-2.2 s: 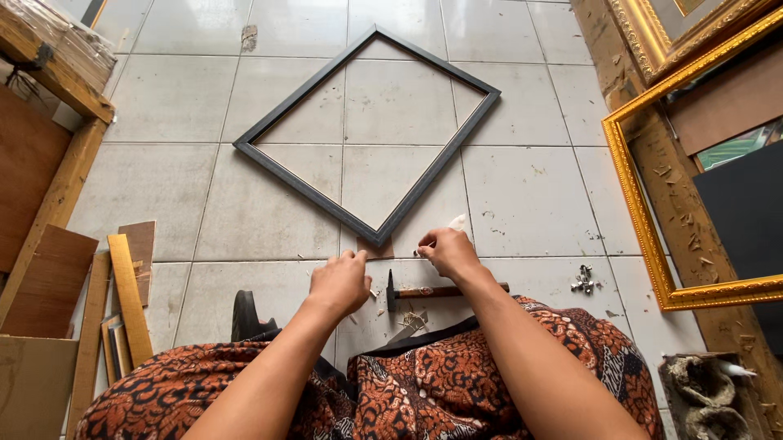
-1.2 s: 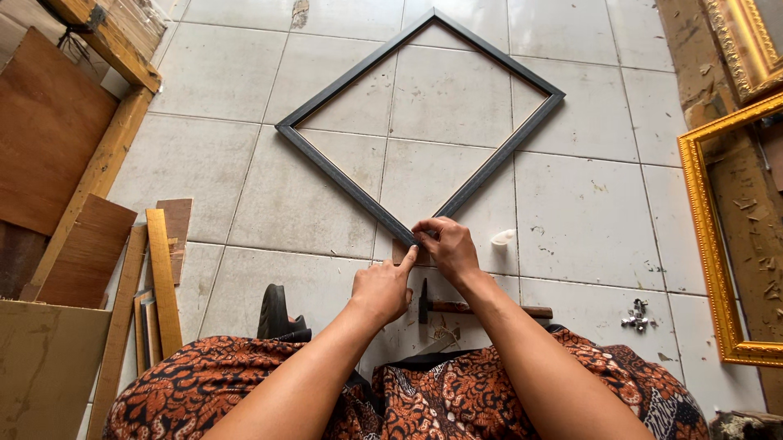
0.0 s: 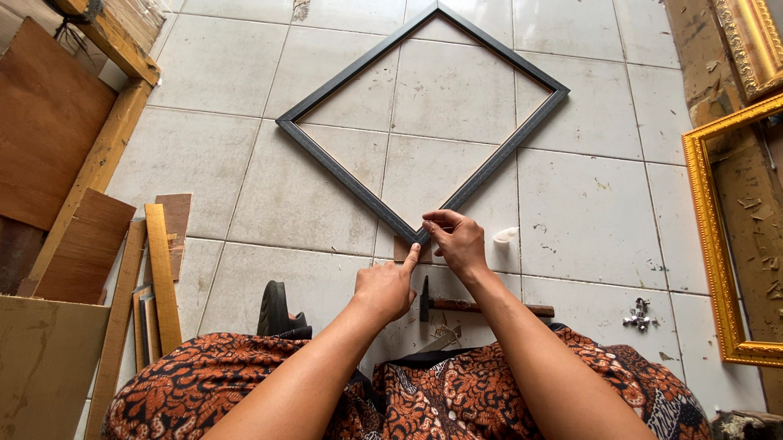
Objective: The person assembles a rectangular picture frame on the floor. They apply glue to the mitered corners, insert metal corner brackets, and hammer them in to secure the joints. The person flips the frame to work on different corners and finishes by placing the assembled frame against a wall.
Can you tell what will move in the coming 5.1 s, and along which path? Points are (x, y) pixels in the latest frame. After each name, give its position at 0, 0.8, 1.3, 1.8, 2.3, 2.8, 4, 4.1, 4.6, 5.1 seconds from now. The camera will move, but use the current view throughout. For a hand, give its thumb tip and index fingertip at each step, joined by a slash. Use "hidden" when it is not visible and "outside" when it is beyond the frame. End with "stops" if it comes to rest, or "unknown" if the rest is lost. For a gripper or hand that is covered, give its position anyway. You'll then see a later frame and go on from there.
small wooden-handled hammer: (477, 307) (477, 307) (477, 307) (477, 307) (459, 256) (455, 265) (450, 269) (452, 267) (465, 281) (443, 312)
left hand: (413, 292)/(416, 247) (414, 293)/(415, 249) (415, 293)/(416, 248) (411, 293)/(415, 247) (405, 285)/(413, 249) (400, 278)/(415, 248) (402, 280)/(417, 248) (402, 282)/(416, 250) (415, 272)/(411, 254) (414, 260)/(404, 268)
right hand: (424, 224)/(424, 217) (424, 234)/(411, 229) (423, 237)/(423, 200) (440, 300)/(438, 277) (444, 252)/(439, 233) (434, 250)/(426, 225) (431, 258)/(426, 232) (434, 254)/(427, 229) (441, 275)/(442, 275) (485, 265)/(480, 258)

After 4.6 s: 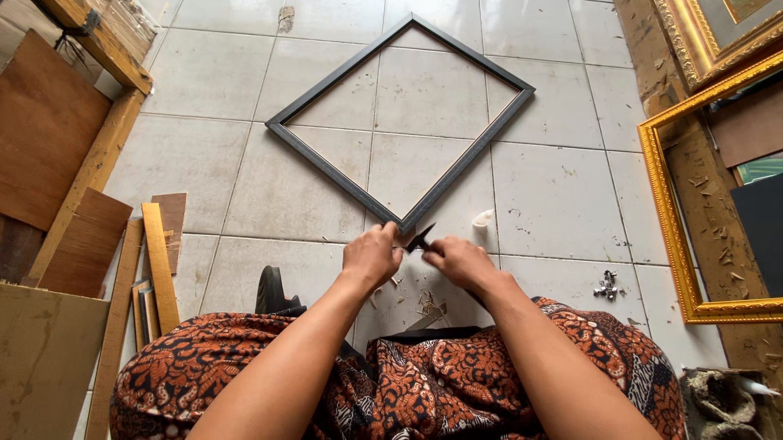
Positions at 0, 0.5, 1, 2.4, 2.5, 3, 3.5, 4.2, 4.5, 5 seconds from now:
small wooden-handled hammer: (448, 262) (429, 291) (429, 291) (429, 291) (429, 291) (419, 287) (441, 238) (433, 248) stops
small metal corner bracket: hidden hidden (433, 251) (401, 223) (401, 223) (402, 223) hidden hidden hidden hidden
left hand: (401, 253)/(397, 238) (400, 241)/(391, 250) (400, 264)/(397, 228) (399, 270)/(400, 236) (399, 270)/(400, 236) (388, 246)/(373, 227) (384, 262)/(402, 233) stops
right hand: (425, 253)/(426, 255) (465, 245)/(461, 240) (437, 249)/(437, 250) (406, 223)/(400, 202) (407, 223)/(401, 199) (407, 290)/(402, 275) (425, 229)/(417, 201) (415, 228)/(408, 208) (416, 238)/(410, 217) (417, 233)/(413, 215)

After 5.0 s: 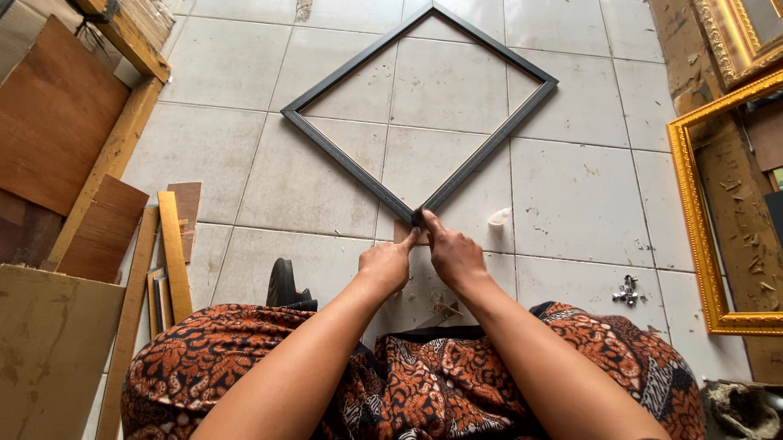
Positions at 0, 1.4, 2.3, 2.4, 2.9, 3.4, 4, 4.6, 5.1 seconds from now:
black rectangular picture frame: (421, 110) (422, 111) (404, 100) (411, 100) (397, 112) (361, 119) (432, 111) (443, 117) (440, 115)
small wooden-handled hammer: (449, 247) (429, 291) stops
left hand: (399, 264)/(415, 232) (382, 189)/(367, 200) (444, 197)/(415, 208) (443, 214)/(433, 215) (382, 185)/(371, 190) (380, 173)/(364, 176) (375, 182)/(370, 184) (387, 215)/(369, 199) (382, 244)/(406, 206)
right hand: (432, 230)/(428, 212) (419, 229)/(407, 197) (433, 172)/(431, 173) (439, 180)/(448, 168) (438, 191)/(461, 174) (410, 227)/(410, 196) (427, 177)/(417, 182) (436, 200)/(433, 210) (416, 243)/(424, 231)

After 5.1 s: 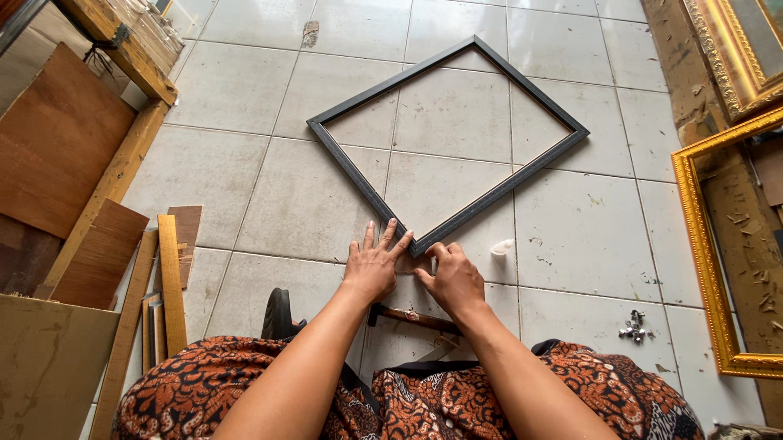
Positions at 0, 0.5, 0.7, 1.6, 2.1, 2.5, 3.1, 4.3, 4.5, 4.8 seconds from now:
small wooden-handled hammer: (425, 321) (425, 321) (425, 321) (425, 321) (425, 321) (425, 321) (425, 321) (441, 312) (466, 280) (461, 276)
small metal corner bracket: hidden hidden hidden (660, 329) (648, 242) (464, 210) (418, 249) (420, 255) hidden hidden
left hand: (385, 271)/(411, 233) (403, 291)/(416, 247) (409, 288)/(420, 255) (412, 294)/(422, 259) (422, 289)/(424, 264) (409, 293)/(409, 263) (410, 302)/(417, 260) (394, 269)/(393, 238) (414, 256)/(405, 233) (405, 295)/(418, 261)
right hand: (420, 273)/(429, 260) (423, 274)/(433, 270) (453, 277)/(458, 271) (666, 338)/(658, 328) (651, 246)/(653, 242) (468, 218)/(462, 204) (421, 252)/(419, 244) (410, 318)/(414, 308) (446, 276)/(444, 265) (442, 265)/(437, 242)

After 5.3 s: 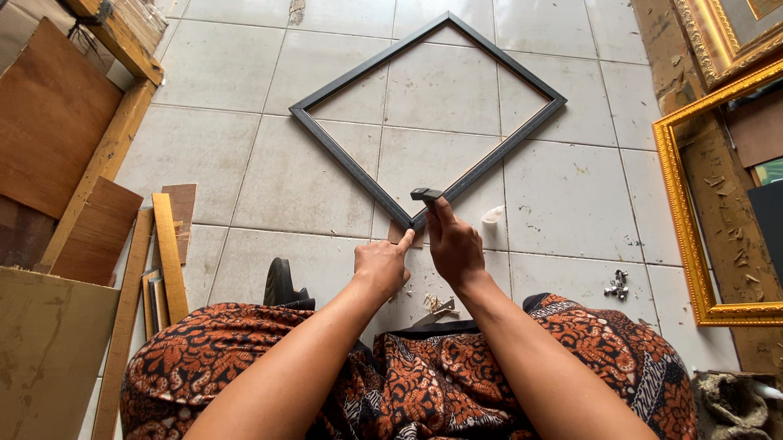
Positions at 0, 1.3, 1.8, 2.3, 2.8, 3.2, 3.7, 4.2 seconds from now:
small wooden-handled hammer: (450, 230) (444, 248) (444, 249) (473, 281) stops
small metal corner bracket: hidden hidden hidden hidden hidden hidden (608, 268) (568, 200)
left hand: (400, 267)/(410, 235) (401, 271)/(410, 233) (399, 270)/(410, 234) (408, 248)/(406, 246) (423, 242)/(402, 265) (429, 247)/(407, 267) (426, 248)/(406, 266) (413, 258)/(413, 226)
right hand: (429, 215)/(430, 195) (417, 230)/(421, 224) (423, 234)/(426, 233) (446, 283)/(443, 268) (634, 250)/(635, 249) (622, 273)/(627, 266) (610, 272)/(608, 265) (573, 200)/(580, 197)

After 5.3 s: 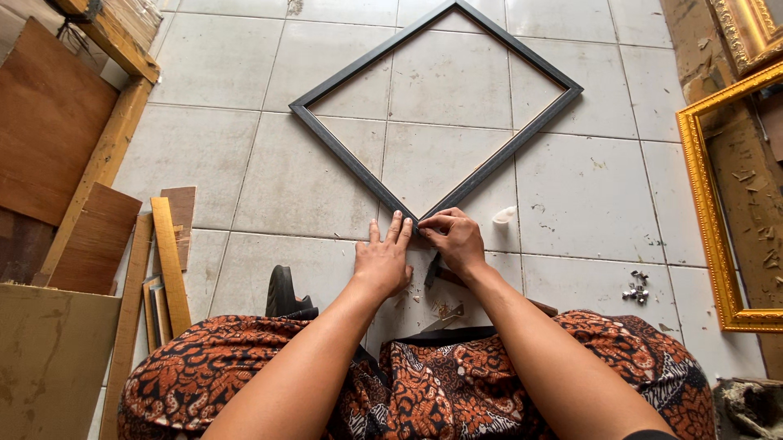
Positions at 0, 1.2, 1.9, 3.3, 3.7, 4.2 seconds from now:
small wooden-handled hammer: (480, 287) (464, 243) (455, 244) (454, 247) (457, 249) (455, 282)
left hand: (409, 271)/(407, 222) (414, 260)/(406, 221) (412, 262)/(406, 220) (412, 261)/(406, 220) (412, 261)/(406, 220) (389, 231)/(390, 204)
right hand: (423, 231)/(420, 222) (438, 227)/(437, 215) (422, 226)/(423, 221) (422, 228)/(427, 228) (427, 231)/(432, 232) (415, 282)/(425, 284)

